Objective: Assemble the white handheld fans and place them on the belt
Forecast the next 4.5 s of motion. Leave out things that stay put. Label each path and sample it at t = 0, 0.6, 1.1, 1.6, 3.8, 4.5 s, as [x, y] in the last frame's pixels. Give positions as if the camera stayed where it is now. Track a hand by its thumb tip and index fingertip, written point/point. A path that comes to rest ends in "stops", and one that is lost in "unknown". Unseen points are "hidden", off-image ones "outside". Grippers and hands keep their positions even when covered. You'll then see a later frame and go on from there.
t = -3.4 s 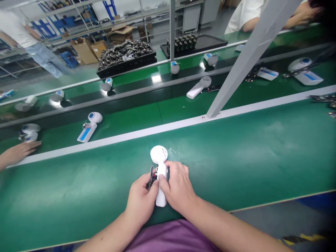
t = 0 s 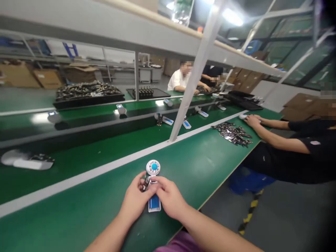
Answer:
white handheld fan with blue battery: [154, 185] [147, 185] [149, 184] [152, 184] hidden [61, 154]
white handheld fan with blue battery: [165, 119] [165, 119] [165, 119] [165, 119] [121, 128] [138, 175]
left hand: [154, 185]/[147, 173] [148, 186]/[148, 176] [144, 183]/[145, 178] [145, 185]/[147, 180] [124, 123]/[120, 123] [140, 171]/[136, 168]
right hand: [156, 186]/[152, 178] [158, 181]/[154, 180] [156, 183]/[155, 186] [150, 184]/[150, 189] [147, 177]/[145, 180] [148, 163]/[146, 170]

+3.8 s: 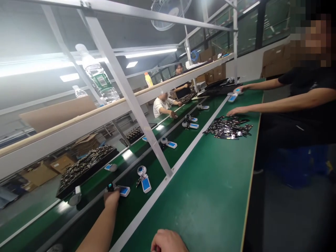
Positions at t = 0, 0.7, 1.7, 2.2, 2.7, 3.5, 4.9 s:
white handheld fan with blue battery: [119, 190] [145, 250] outside outside outside outside outside
white handheld fan with blue battery: [144, 179] [144, 179] [144, 179] [144, 179] [144, 179] [144, 179] [129, 193]
left hand: [119, 184]/[116, 185] [144, 247]/[140, 243] outside outside/[139, 244] outside/[141, 242] outside/[143, 243] [127, 190]/[125, 192]
right hand: outside [150, 228]/[152, 240] [146, 246]/[145, 250] [145, 241]/[145, 247] [145, 247]/[146, 251] [141, 248]/outside [146, 222]/[143, 218]

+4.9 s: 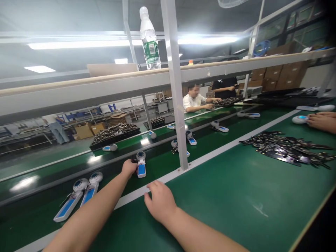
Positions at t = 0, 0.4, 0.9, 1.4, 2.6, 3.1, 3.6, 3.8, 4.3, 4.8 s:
white handheld fan with blue battery: [141, 165] [130, 176] [131, 225] [137, 221] [124, 221] [130, 218] [129, 218] [128, 218] [123, 219] [125, 215]
left hand: [140, 162]/[138, 163] [127, 172]/[125, 172] [139, 220]/[136, 209] [139, 222]/[134, 217] [137, 218]/[143, 209] [138, 218]/[143, 207] [137, 219]/[144, 209] [138, 218]/[144, 208] [135, 218]/[144, 212] [130, 202]/[134, 197]
right hand: [149, 193]/[147, 189] [154, 188]/[154, 185] unknown

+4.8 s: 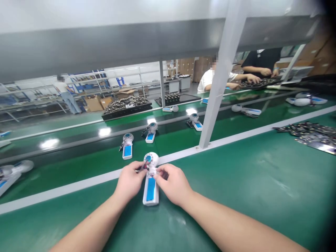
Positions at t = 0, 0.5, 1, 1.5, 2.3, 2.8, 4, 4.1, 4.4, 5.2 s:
white handheld fan with blue battery: [151, 178] [67, 155] stops
white handheld fan with blue battery: [151, 132] [144, 133] [151, 149] [155, 177] [159, 180] [160, 180] [116, 142] [102, 156] stops
white handheld fan with blue battery: [196, 122] [196, 122] [196, 122] [196, 122] [196, 122] [196, 122] [196, 122] [145, 135] [147, 141] [159, 178]
left hand: [146, 169]/[149, 165] [141, 134]/[138, 131] [147, 157]/[148, 157] [147, 185]/[150, 185] [155, 178]/[158, 168] [157, 183]/[163, 176] [133, 143]/[133, 139] [143, 145]/[141, 143] [147, 149]/[146, 149] [149, 171]/[147, 165]
right hand: [158, 176]/[156, 175] [158, 177]/[155, 172] [169, 159]/[166, 157] [163, 172]/[159, 173] [162, 179]/[161, 181] [163, 180]/[163, 184] [161, 172]/[157, 169] [163, 171]/[160, 168] [168, 163]/[166, 162] [164, 170]/[161, 170]

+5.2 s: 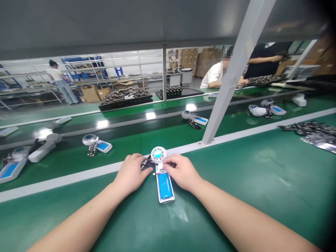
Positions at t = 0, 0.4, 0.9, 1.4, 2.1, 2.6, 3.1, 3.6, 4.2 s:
white handheld fan with blue battery: [162, 174] [162, 176] [165, 182] [171, 181] [171, 181] [168, 181] [132, 136] [73, 151] [73, 151]
white handheld fan with blue battery: [195, 118] [195, 118] [195, 118] [195, 118] [195, 118] [195, 118] [195, 118] [152, 124] [166, 170]
left hand: [149, 166]/[146, 159] [153, 173]/[152, 167] [156, 178]/[161, 170] [155, 179]/[161, 170] [153, 181]/[162, 172] [153, 180]/[164, 174] [124, 133]/[121, 126] [155, 134]/[152, 134] [160, 189]/[163, 183]
right hand: [166, 165]/[162, 165] [163, 171]/[163, 173] [164, 175]/[164, 178] [164, 176]/[162, 178] [164, 177]/[162, 180] [163, 175]/[164, 184] [161, 167]/[159, 163] [170, 161]/[166, 158] [169, 160]/[167, 162]

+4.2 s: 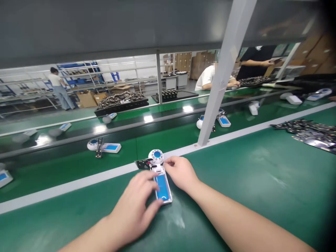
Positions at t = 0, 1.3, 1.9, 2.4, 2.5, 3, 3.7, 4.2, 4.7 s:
white handheld fan with blue battery: [160, 176] [155, 178] [156, 178] [154, 184] [155, 184] [157, 184] [155, 185] [115, 143] [75, 156]
white handheld fan with blue battery: [201, 122] [201, 122] [201, 122] [201, 122] [201, 122] [201, 122] [201, 122] [201, 122] [137, 135]
left hand: [155, 196]/[159, 189] [147, 173]/[149, 168] [147, 172]/[149, 168] [147, 176]/[150, 172] [148, 177]/[151, 172] [149, 180]/[154, 174] [149, 182]/[155, 175] [113, 139]/[107, 132] [133, 134]/[123, 132]
right hand: [165, 165]/[163, 167] [162, 167]/[158, 166] [161, 165]/[157, 164] [156, 176]/[155, 180] [157, 177]/[157, 182] [157, 178]/[158, 184] [156, 177]/[153, 182] [156, 172]/[151, 163] [166, 163]/[162, 155]

